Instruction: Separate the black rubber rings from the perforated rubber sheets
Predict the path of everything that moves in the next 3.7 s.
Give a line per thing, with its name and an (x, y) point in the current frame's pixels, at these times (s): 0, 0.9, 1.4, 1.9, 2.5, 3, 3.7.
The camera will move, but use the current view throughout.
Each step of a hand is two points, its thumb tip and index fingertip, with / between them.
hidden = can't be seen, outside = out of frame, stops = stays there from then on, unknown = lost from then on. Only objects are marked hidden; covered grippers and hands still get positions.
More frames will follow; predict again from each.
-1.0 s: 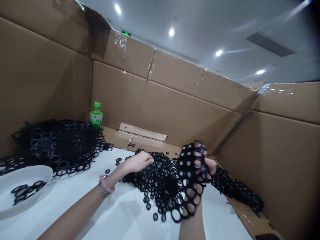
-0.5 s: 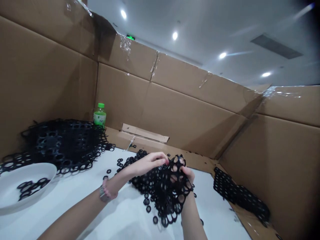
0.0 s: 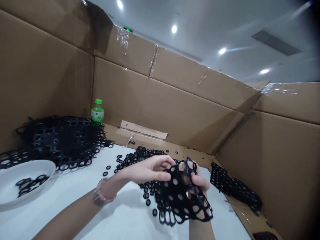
black rubber sheet with open holes: (184, 193) outside outside outside outside outside hidden
left hand: (173, 175)/(175, 168) (153, 236)/(151, 237) (144, 163)/(140, 173) (166, 239)/(147, 238) (144, 170)/(139, 181) (154, 172)/(149, 179) (148, 169)/(142, 179)

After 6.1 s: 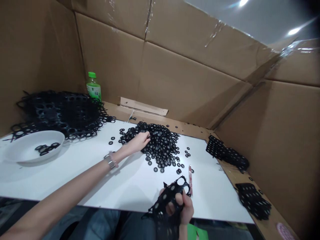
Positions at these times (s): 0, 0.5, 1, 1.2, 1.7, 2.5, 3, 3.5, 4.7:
black rubber sheet with open holes: (167, 208) (161, 210) (169, 206) (172, 204) (166, 202) (173, 202) (169, 202) hidden (143, 142)
left hand: (149, 139)/(148, 141) (168, 190)/(154, 194) (150, 139)/(144, 145) (154, 136)/(154, 139) (165, 184)/(151, 188) (157, 141)/(154, 141) (164, 184)/(155, 191) (153, 152)/(148, 162) (111, 148)/(129, 149)
right hand: (183, 194)/(179, 205) (170, 189)/(168, 201) unknown

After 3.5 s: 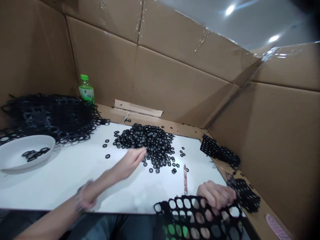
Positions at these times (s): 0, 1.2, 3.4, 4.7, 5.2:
black rubber sheet filled with rings: (246, 195) (246, 195) (266, 179) (122, 198) (126, 202)
left hand: (148, 152)/(143, 162) (106, 150)/(124, 150) unknown

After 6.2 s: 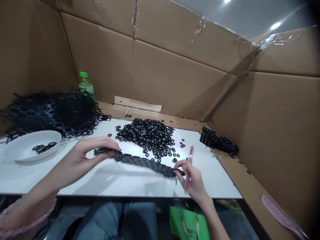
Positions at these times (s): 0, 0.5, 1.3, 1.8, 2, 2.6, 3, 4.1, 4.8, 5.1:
black rubber sheet filled with rings: (140, 162) (138, 182) (141, 181) (142, 180) stops
pink pointed hand tool: (189, 169) (184, 174) (155, 156) (138, 155) (135, 155) (139, 156) (140, 160) (129, 166) (133, 167) (130, 169)
left hand: (115, 155)/(119, 155) (103, 175)/(106, 165) (115, 167)/(111, 172) (113, 162)/(110, 168) (113, 162)/(110, 168) (114, 168)/(110, 170) (113, 169)/(103, 178) (111, 169)/(106, 176) (108, 176)/(101, 184) (108, 175)/(107, 181)
right hand: (176, 172)/(183, 177) (190, 189)/(179, 179) (147, 142)/(144, 146) (122, 156)/(126, 160) (121, 157)/(125, 161) (125, 154)/(129, 159) (123, 154)/(127, 161) (116, 166)/(121, 171) (117, 171)/(121, 175) (114, 172)/(119, 177)

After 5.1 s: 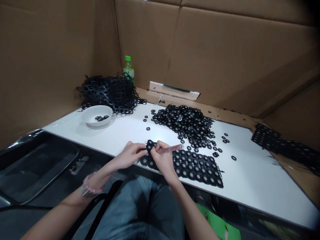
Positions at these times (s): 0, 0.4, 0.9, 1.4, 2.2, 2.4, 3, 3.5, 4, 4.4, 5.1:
pink pointed hand tool: (169, 149) (175, 149) (170, 151) (168, 154) (180, 139) (178, 140) (174, 140) (184, 141) (177, 144) (178, 143) (178, 149)
left hand: (148, 150)/(146, 155) (148, 154)/(140, 163) (146, 158)/(137, 163) (146, 156)/(138, 163) (156, 146)/(153, 146) (156, 144)/(153, 147) (156, 142)/(156, 145) (154, 151)/(155, 145) (155, 150)/(155, 142) (157, 148)/(152, 139) (153, 159)/(152, 143)
right hand: (153, 149)/(158, 154) (159, 147)/(164, 151) (154, 153)/(159, 157) (152, 154)/(157, 159) (166, 132)/(168, 139) (162, 136)/(168, 142) (160, 140)/(165, 145) (166, 138)/(170, 143) (161, 146)/(165, 149) (162, 145)/(167, 149) (161, 151)/(167, 154)

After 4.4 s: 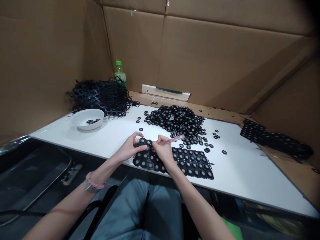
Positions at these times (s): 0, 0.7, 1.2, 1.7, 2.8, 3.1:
pink pointed hand tool: (169, 141) (169, 146) (168, 146) (165, 147) (163, 152) (177, 146)
left hand: (148, 147)/(144, 138) (145, 158)/(144, 142) (145, 156)/(142, 145) (146, 155)/(138, 147) (145, 159)/(138, 150) (142, 155)/(139, 149)
right hand: (154, 143)/(159, 147) (153, 149)/(158, 152) (153, 150)/(157, 152) (152, 151)/(156, 154) (150, 156)/(154, 160) (158, 147)/(163, 150)

